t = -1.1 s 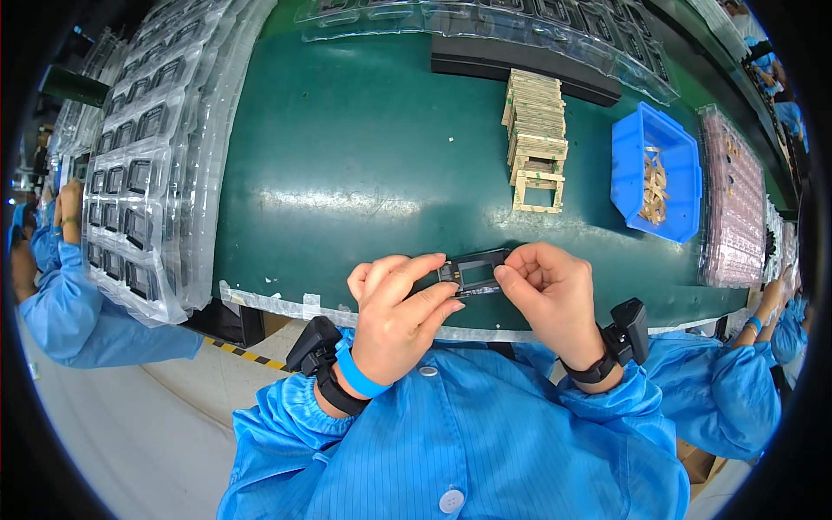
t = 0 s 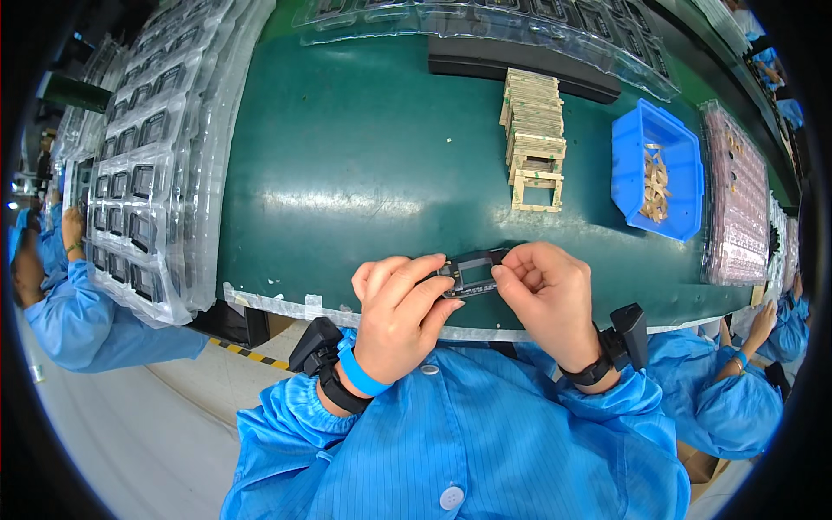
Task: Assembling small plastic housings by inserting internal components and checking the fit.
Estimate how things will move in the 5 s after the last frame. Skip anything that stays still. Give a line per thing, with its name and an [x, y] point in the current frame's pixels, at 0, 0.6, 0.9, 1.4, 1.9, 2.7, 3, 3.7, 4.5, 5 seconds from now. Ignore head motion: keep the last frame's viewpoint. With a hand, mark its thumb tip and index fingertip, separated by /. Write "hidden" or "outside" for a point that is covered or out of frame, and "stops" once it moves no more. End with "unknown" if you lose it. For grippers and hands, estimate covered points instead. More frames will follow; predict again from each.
black plastic housing: [471, 274] [471, 273] [471, 274] [471, 272] [477, 268] [479, 272] [487, 269] [455, 260] [458, 267] [467, 266]
left hand: [451, 305]/[447, 282] [450, 304]/[458, 271] [452, 302]/[446, 270] [450, 302]/[448, 286] [476, 310]/[452, 282] [469, 244]/[475, 227] [473, 242]/[475, 230] [446, 232]/[447, 222] [470, 286]/[465, 264] [441, 291]/[458, 283]

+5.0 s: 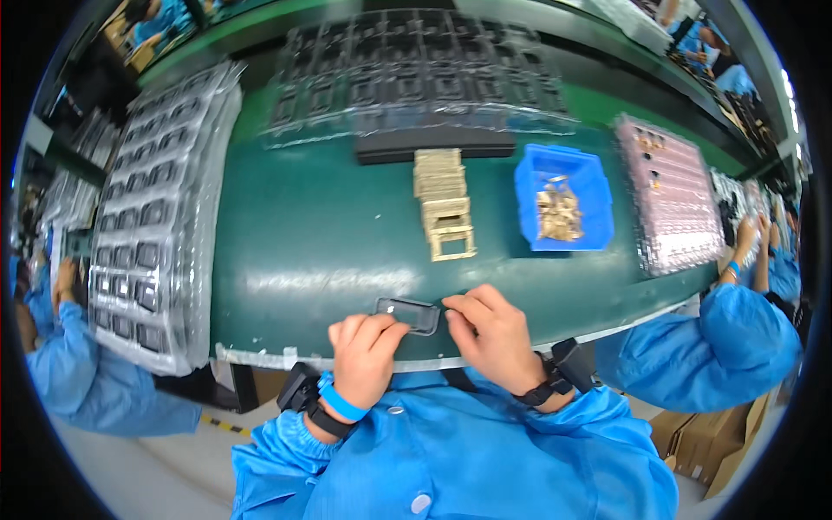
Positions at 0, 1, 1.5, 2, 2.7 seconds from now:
black plastic housing: [408, 316] [397, 322] [391, 316] [409, 317] [416, 317]
left hand: [391, 339]/[402, 330] [403, 349]/[408, 332] [398, 346]/[410, 328] [396, 346]/[410, 331] [413, 342]/[392, 293]
right hand: [450, 319]/[446, 308] [403, 310]/[397, 305] [400, 307]/[402, 299] [527, 242]/[526, 240] [470, 318]/[459, 304]

